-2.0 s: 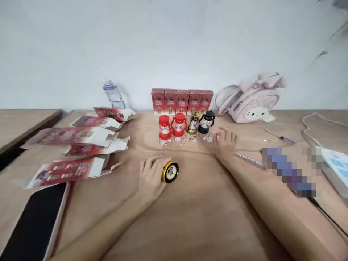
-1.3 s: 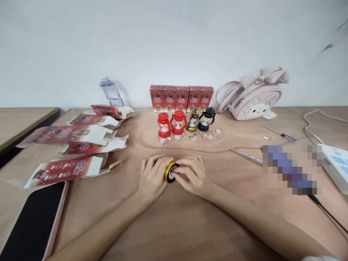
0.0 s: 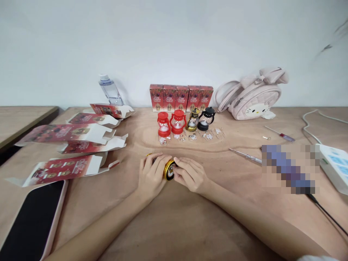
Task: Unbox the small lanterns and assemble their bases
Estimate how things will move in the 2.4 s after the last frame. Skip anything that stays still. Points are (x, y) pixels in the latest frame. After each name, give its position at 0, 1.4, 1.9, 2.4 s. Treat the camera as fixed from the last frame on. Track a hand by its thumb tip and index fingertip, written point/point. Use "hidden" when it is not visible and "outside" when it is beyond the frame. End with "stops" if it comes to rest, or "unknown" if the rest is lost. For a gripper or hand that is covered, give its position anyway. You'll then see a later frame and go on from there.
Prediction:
shiny gold lantern: (165, 168) (170, 154) (173, 158) (178, 166)
left hand: (167, 165)/(171, 159) (179, 160)/(185, 159) (182, 167)/(190, 168) (187, 179)/(195, 181)
right hand: (176, 171)/(172, 172) (178, 157)/(173, 167) (201, 136)/(205, 142) (211, 122)/(213, 121)

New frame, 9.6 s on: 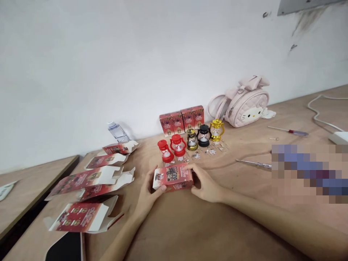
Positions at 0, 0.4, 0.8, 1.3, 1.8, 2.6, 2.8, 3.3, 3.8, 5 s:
red printed lantern box: (174, 177) (170, 178) (167, 182) (166, 183) (166, 185) (171, 183) (169, 185) (163, 182) (165, 182) (176, 187)
left hand: (164, 183)/(157, 167) (163, 184)/(156, 170) (155, 181)/(152, 174) (152, 181)/(151, 173) (152, 180)/(153, 173) (158, 182)/(156, 172) (153, 180)/(154, 172) (141, 176)/(150, 171) (145, 177)/(151, 171) (170, 199)/(167, 180)
right hand: (195, 188)/(184, 172) (192, 187)/(179, 169) (190, 188)/(181, 169) (189, 188)/(179, 172) (187, 193)/(178, 174) (195, 188)/(184, 174) (199, 183)/(191, 177) (191, 183)/(185, 181) (187, 184)/(180, 175) (192, 176)/(186, 174)

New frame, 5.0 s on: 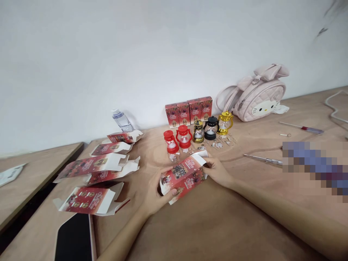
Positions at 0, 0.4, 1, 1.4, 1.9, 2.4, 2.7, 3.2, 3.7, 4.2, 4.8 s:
red printed lantern box: (182, 178) (178, 178) (175, 173) (169, 169) (169, 169) (175, 177) (183, 170) (186, 171) (187, 172) (187, 178) (188, 175)
white lantern: hidden hidden hidden (214, 143) (212, 150) stops
left hand: (175, 188)/(173, 170) (170, 182)/(166, 170) (169, 183)/(163, 170) (158, 174)/(155, 167) (151, 170)/(158, 169) (157, 173)/(161, 165) (169, 177)/(164, 166) (173, 180)/(168, 164) (175, 183)/(168, 170) (176, 192)/(169, 175) (172, 183)/(165, 172)
right hand: (198, 167)/(192, 165) (195, 169)/(192, 173) unknown

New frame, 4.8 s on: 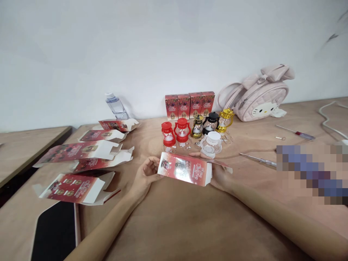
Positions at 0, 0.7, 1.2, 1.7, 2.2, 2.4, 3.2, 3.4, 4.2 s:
red printed lantern box: (184, 169) (187, 170) (187, 173) (189, 175) (189, 172) (188, 171) (189, 172) (188, 172) (186, 169)
left hand: (166, 176)/(160, 165) (163, 167)/(163, 166) (163, 168)/(164, 164) (164, 171)/(165, 164) (165, 171)/(167, 163) (165, 168)/(168, 166) (170, 177)/(164, 166) (169, 177)/(162, 166) (165, 169)/(167, 165)
right hand: (201, 159)/(191, 155) (201, 157)/(190, 155) (202, 160)/(191, 155) (200, 162)/(195, 162) (202, 159)/(193, 159) (202, 160)/(196, 157) (201, 161)/(196, 159) (200, 160)/(196, 159) (203, 155)/(194, 154)

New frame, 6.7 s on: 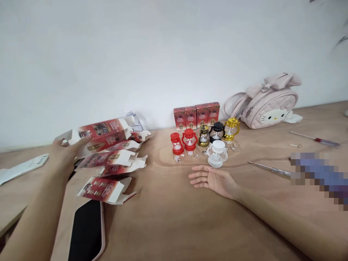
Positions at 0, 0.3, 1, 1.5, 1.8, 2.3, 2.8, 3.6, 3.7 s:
red printed lantern box: (103, 133) (111, 140) (121, 146) (129, 141) (133, 139) (125, 145) (123, 139) (121, 142) (120, 142)
flattened red lantern box: (105, 159) (105, 159) (97, 173) (100, 174) stops
left hand: (93, 137)/(76, 134) (100, 135)/(95, 133) (115, 151)/(119, 139) unknown

